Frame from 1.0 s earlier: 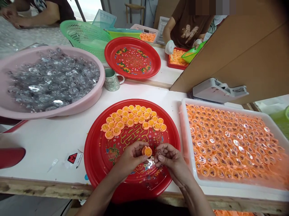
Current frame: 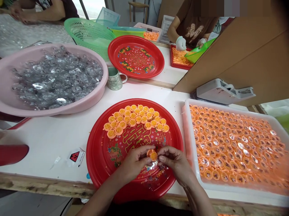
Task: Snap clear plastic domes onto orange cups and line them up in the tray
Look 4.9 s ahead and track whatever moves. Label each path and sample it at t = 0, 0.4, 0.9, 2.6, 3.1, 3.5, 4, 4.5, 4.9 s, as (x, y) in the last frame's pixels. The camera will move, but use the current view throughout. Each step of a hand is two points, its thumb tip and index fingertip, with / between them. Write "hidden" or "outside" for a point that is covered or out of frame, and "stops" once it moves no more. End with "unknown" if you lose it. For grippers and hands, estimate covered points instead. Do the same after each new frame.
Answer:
orange cup: (153, 155) (155, 155) (156, 154) (265, 173) hidden hidden hidden hidden hidden
orange cup: (148, 125) (148, 125) (148, 125) (150, 132) (134, 147) (135, 152) (144, 157) (142, 151) (145, 153)
clear plastic dome: (155, 155) (155, 153) (156, 152) (265, 171) hidden hidden hidden hidden hidden
clear plastic dome: hidden hidden hidden hidden hidden (147, 158) (151, 158) (157, 156) (156, 157)
left hand: (153, 159)/(156, 148) (156, 160)/(162, 150) (155, 158)/(159, 149) (158, 135)/(154, 133) (139, 149)/(136, 145) (143, 152)/(140, 148) (154, 161)/(153, 159) (148, 156)/(146, 147) (150, 158)/(150, 149)
right hand: (158, 157)/(159, 156) (160, 156)/(159, 156) (162, 158)/(161, 153) (266, 177)/(258, 171) (156, 168)/(151, 169) (152, 168)/(146, 168) (153, 161)/(151, 155) (159, 159)/(159, 152) (158, 159)/(160, 155)

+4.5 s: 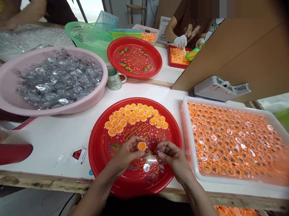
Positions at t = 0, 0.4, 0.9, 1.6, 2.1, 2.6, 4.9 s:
orange cup: (142, 146) (145, 148) (146, 148) (151, 143) (155, 145) (158, 146) (262, 163)
clear plastic dome: (157, 151) (156, 152) (156, 152) (154, 148) (155, 146) (158, 144) (258, 161)
left hand: (148, 150)/(146, 143) (149, 152)/(149, 144) (151, 153)/(150, 145) (151, 143)/(153, 140) (157, 149)/(156, 148) (156, 152)/(159, 149) unknown
right hand: (158, 153)/(159, 147) (158, 153)/(159, 150) (158, 154)/(159, 151) (155, 149)/(158, 151) (156, 149)/(158, 152) (162, 153)/(160, 153) (262, 164)/(259, 167)

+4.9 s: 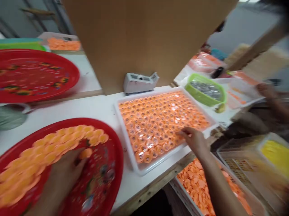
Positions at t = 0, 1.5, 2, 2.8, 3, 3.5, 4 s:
orange cup: hidden (61, 198) (64, 196) (78, 189) (77, 189) (71, 190) (69, 195)
clear plastic dome: hidden (72, 196) (76, 192) (79, 186) (78, 187) (72, 186) (70, 192)
right hand: (180, 133)/(181, 135) (71, 202)/(77, 187) (75, 193)/(82, 186) (80, 188)/(85, 186) (80, 188)/(82, 191) (78, 191)/(77, 193) (77, 196)/(67, 192)

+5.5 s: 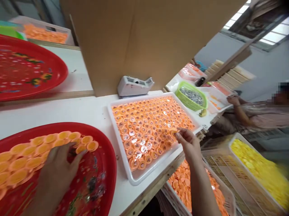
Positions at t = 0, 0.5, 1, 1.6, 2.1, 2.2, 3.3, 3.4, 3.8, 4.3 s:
orange cup: (173, 131) (172, 137) hidden hidden hidden hidden hidden hidden hidden hidden
orange cup: hidden hidden (57, 196) outside outside outside outside outside outside outside
clear plastic dome: (173, 130) (172, 136) hidden hidden hidden hidden hidden hidden hidden hidden
clear plastic dome: hidden hidden hidden hidden hidden hidden hidden outside (70, 214) outside
right hand: (173, 134)/(173, 131) (174, 139)/(173, 139) (136, 170)/(136, 165) (82, 189)/(86, 184) outside/(56, 210) (72, 197)/(75, 192) (83, 202)/(78, 207) outside (72, 215)/(71, 211) outside

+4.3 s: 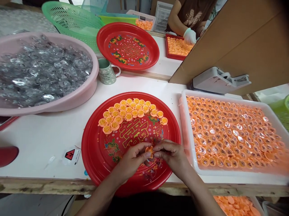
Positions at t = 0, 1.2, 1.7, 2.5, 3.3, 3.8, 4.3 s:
orange cup: (149, 151) (157, 155) (158, 152) (205, 151) (257, 154) hidden hidden
orange cup: (154, 113) (154, 113) (154, 113) (154, 113) (149, 125) (145, 134) (141, 145)
clear plastic dome: (151, 151) (158, 154) (158, 150) (205, 149) (258, 153) hidden hidden
left hand: (153, 153)/(154, 148) (157, 159)/(165, 151) (152, 157)/(160, 150) (160, 113)/(161, 110) unknown
right hand: (155, 153)/(154, 153) (167, 159)/(158, 159) (164, 157)/(159, 151) (206, 155)/(205, 146) (259, 153)/(256, 152) (207, 167)/(198, 166) (160, 148)/(154, 144)

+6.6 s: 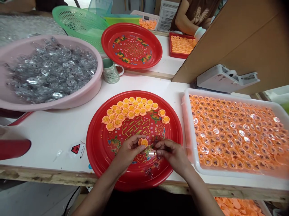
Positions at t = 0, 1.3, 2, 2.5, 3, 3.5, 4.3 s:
orange cup: (144, 143) (156, 149) (163, 146) (257, 144) (263, 153) hidden hidden
orange cup: (166, 119) (166, 119) (166, 119) (166, 119) (164, 118) (156, 131) (143, 143)
clear plastic dome: (154, 148) (157, 147) (163, 144) (257, 143) (264, 151) hidden hidden
left hand: (147, 145)/(147, 138) (154, 151)/(162, 142) (162, 148)/(169, 141) unknown
right hand: (157, 151)/(157, 150) (164, 152)/(161, 151) (168, 149)/(167, 147) (267, 149)/(262, 147) (266, 153)/(267, 155) (201, 159)/(194, 156) (164, 148)/(157, 141)

